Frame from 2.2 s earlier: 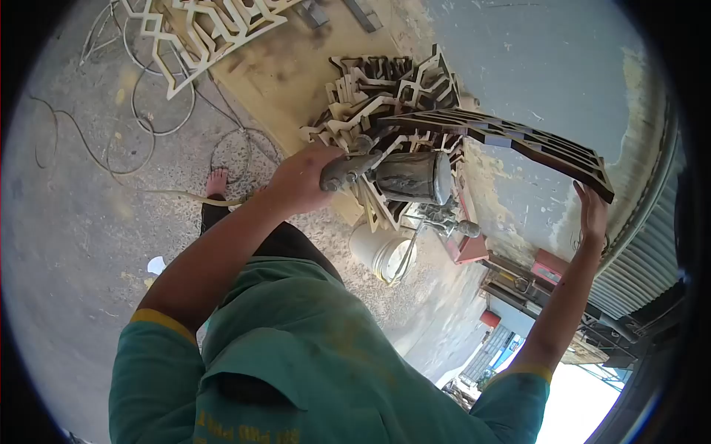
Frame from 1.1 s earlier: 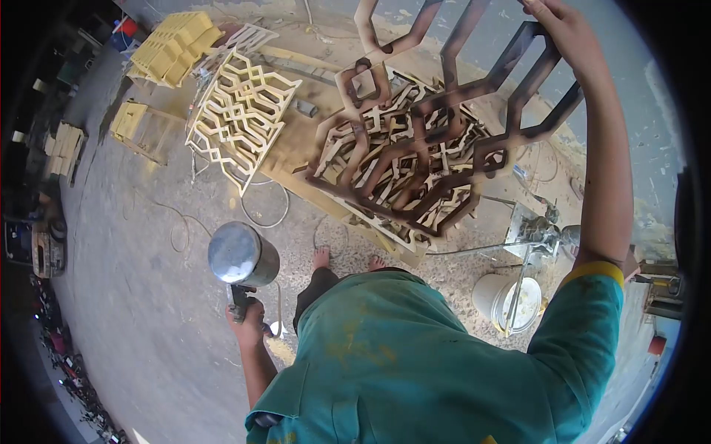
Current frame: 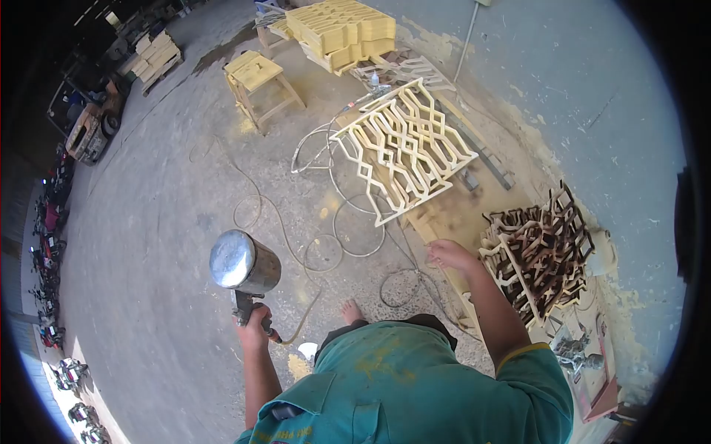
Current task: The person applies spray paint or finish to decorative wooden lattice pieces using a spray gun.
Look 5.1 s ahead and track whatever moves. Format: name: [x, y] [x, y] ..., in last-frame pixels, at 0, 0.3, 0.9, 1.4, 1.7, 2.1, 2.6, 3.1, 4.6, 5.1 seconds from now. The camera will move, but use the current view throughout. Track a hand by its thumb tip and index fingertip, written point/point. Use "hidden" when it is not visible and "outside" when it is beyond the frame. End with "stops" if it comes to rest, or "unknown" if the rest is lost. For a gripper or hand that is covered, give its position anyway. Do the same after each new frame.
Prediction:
metal spray gun with paint cup: [244, 276] [230, 242] [237, 128] [271, 87] [280, 87] [285, 97] [301, 101] [294, 115] [378, 230] [365, 206]
pale yellow lattice panel: [404, 150] [404, 150] [404, 150] [415, 138] [427, 126] [429, 121] [427, 107] [420, 79] [465, 196] [455, 164]
left hand: [263, 309]/[259, 299] [243, 275]/[240, 262] [249, 155]/[246, 146] [269, 113]/[270, 107] [275, 111]/[276, 106] [280, 124]/[280, 117] [287, 129]/[287, 120] [271, 142]/[277, 127] [336, 218]/[353, 204] [325, 193]/[344, 184]
right hand: [430, 249]/[428, 251] [416, 235]/[416, 244] [437, 188]/[429, 198] [458, 178]/[451, 193] [477, 150]/[470, 162] [487, 138]/[479, 144] [486, 115]/[482, 117] [502, 81]/[501, 86] [508, 173]/[507, 182] [493, 191]/[498, 203]

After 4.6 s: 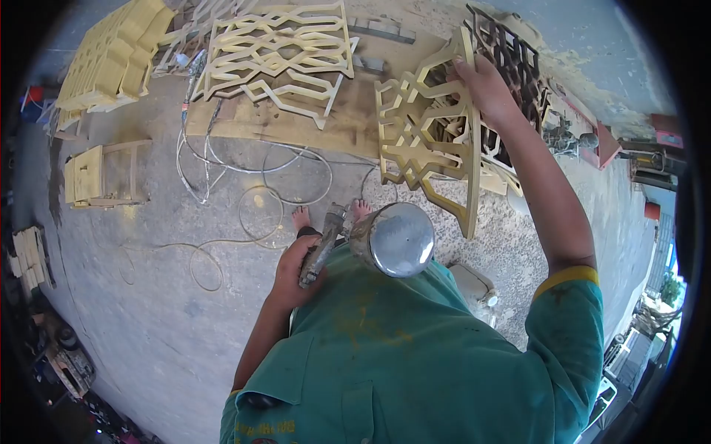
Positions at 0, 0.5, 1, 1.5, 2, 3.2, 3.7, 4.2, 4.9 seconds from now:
metal spray gun with paint cup: [369, 240] [331, 228] [338, 218] [368, 224] [360, 214] [381, 189] [376, 122] stops
pale yellow lattice panel: [431, 128] [412, 111] [415, 108] [427, 115] [412, 98] [444, 89] [401, 71] [415, 83] [432, 94]
left hand: [319, 269]/[320, 240] [280, 256]/[285, 226] [281, 239]/[289, 207] [310, 240]/[319, 209] [305, 243]/[310, 209] [338, 220]/[335, 194] [346, 152]/[345, 131] stops
right hand: [458, 62]/[456, 68] [459, 99]/[468, 105] [497, 126]/[495, 110] [485, 126]/[486, 111] [448, 102]/[465, 106] [469, 22]/[476, 32] [460, 2]/[473, 14] outside/[480, 8] outside/[487, 6]

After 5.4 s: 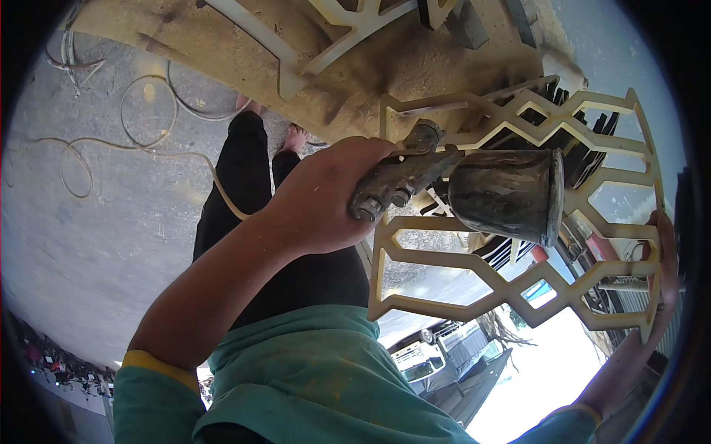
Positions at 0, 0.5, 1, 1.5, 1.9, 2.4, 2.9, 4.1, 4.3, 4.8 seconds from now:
metal spray gun with paint cup: [458, 186] [386, 186] [399, 174] [405, 175] [399, 176] [466, 218] [465, 202] [444, 176] [415, 173] [353, 246]
pale yellow lattice panel: [528, 209] [527, 205] [527, 204] [528, 205] [527, 207] [528, 212] [526, 212] [531, 209] [529, 210] [526, 226]
left hand: [370, 202]/[390, 153] [305, 211]/[319, 168] [322, 201]/[332, 161] [331, 198]/[341, 157] [327, 201]/[338, 158] [377, 227]/[396, 179] [385, 217]/[400, 168] [366, 198]/[378, 153] [335, 198]/[349, 157] [260, 250]/[285, 207]
right hand: [664, 226]/[656, 217] [663, 236]/[661, 217] [666, 224]/[654, 227] [668, 224]/[655, 228] [667, 228]/[654, 228] [658, 261]/[646, 247] [659, 241]/[648, 234] [662, 234]/[648, 232] [661, 235]/[648, 232] [612, 347]/[611, 312]

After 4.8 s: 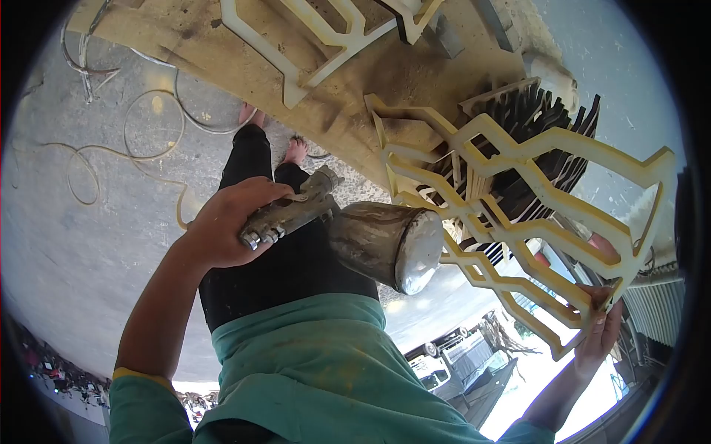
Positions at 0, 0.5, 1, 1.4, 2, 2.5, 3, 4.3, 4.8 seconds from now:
metal spray gun with paint cup: [347, 229] [352, 196] [343, 189] [339, 171] [333, 170] [331, 197] [297, 254] [305, 212] [313, 242]
pale yellow lattice panel: [505, 211] [480, 223] [477, 222] [473, 216] [479, 222] [474, 234] [463, 217] [479, 237] [483, 235]
left hand: [266, 233]/[289, 194] [283, 205]/[298, 170] [277, 196]/[292, 160] [273, 178]/[284, 145] [267, 177]/[277, 146] [268, 204]/[278, 172] [247, 247]/[262, 218] [259, 202]/[274, 178] [270, 226]/[288, 199]
right hand: [605, 316]/[600, 285] [537, 339]/[545, 303] [533, 342]/[528, 323] [533, 338]/[528, 326] [534, 338]/[528, 324] [544, 338]/[542, 309] [551, 353]/[562, 324] [545, 359]/[561, 342] [544, 346]/[551, 346]

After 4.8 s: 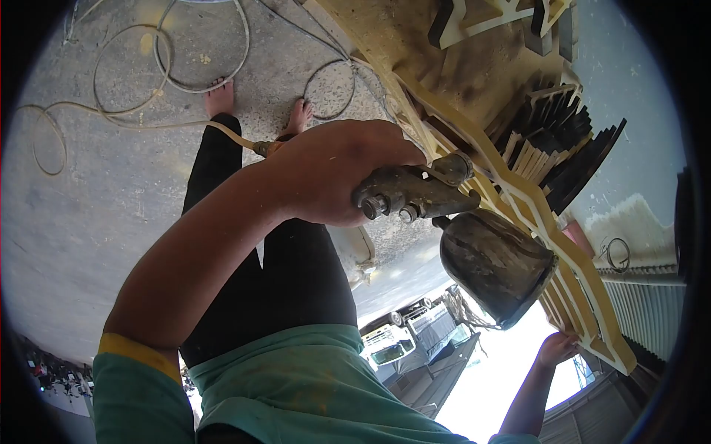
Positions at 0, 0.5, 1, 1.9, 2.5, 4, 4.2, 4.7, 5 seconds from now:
metal spray gun with paint cup: [455, 228] [439, 216] [436, 196] [423, 210] [433, 222] [438, 217] [448, 231] [465, 264] [460, 244]
left hand: [374, 200]/[417, 166] [354, 197]/[402, 161] [358, 179]/[397, 146] [358, 203]/[385, 169] [366, 216]/[397, 183] [365, 201]/[400, 169] [377, 210]/[414, 184] [394, 242]/[438, 213] [393, 224]/[429, 195]
right hand: [572, 325]/[579, 325] [576, 335]/[576, 325] [578, 339]/[578, 322] [580, 330]/[586, 316] [584, 329]/[597, 310] [576, 333]/[594, 315] stops

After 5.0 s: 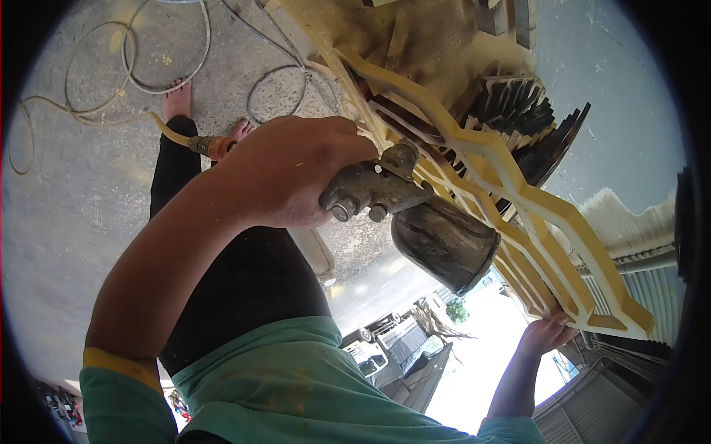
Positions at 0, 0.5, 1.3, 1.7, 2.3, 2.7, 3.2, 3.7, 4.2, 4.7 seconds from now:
metal spray gun with paint cup: [411, 214] [425, 244] [451, 274] [441, 252] [450, 268] [463, 279] [475, 292] [487, 307] [489, 304] [482, 309]
left hand: [329, 197]/[368, 159] [339, 225]/[386, 186] [361, 254]/[414, 214] [355, 244]/[398, 201] [363, 254]/[408, 212] [370, 262]/[421, 219] [382, 287]/[437, 236] [397, 306]/[448, 257] [397, 304]/[448, 254] [392, 306]/[446, 254]
right hand: [561, 317]/[580, 298] [559, 319]/[580, 298] [560, 320]/[581, 298] [558, 321]/[575, 298] [559, 323]/[575, 297] [561, 324]/[570, 297] [557, 332]/[569, 294] [552, 336]/[566, 296] [552, 340]/[564, 297] [574, 335]/[580, 299]

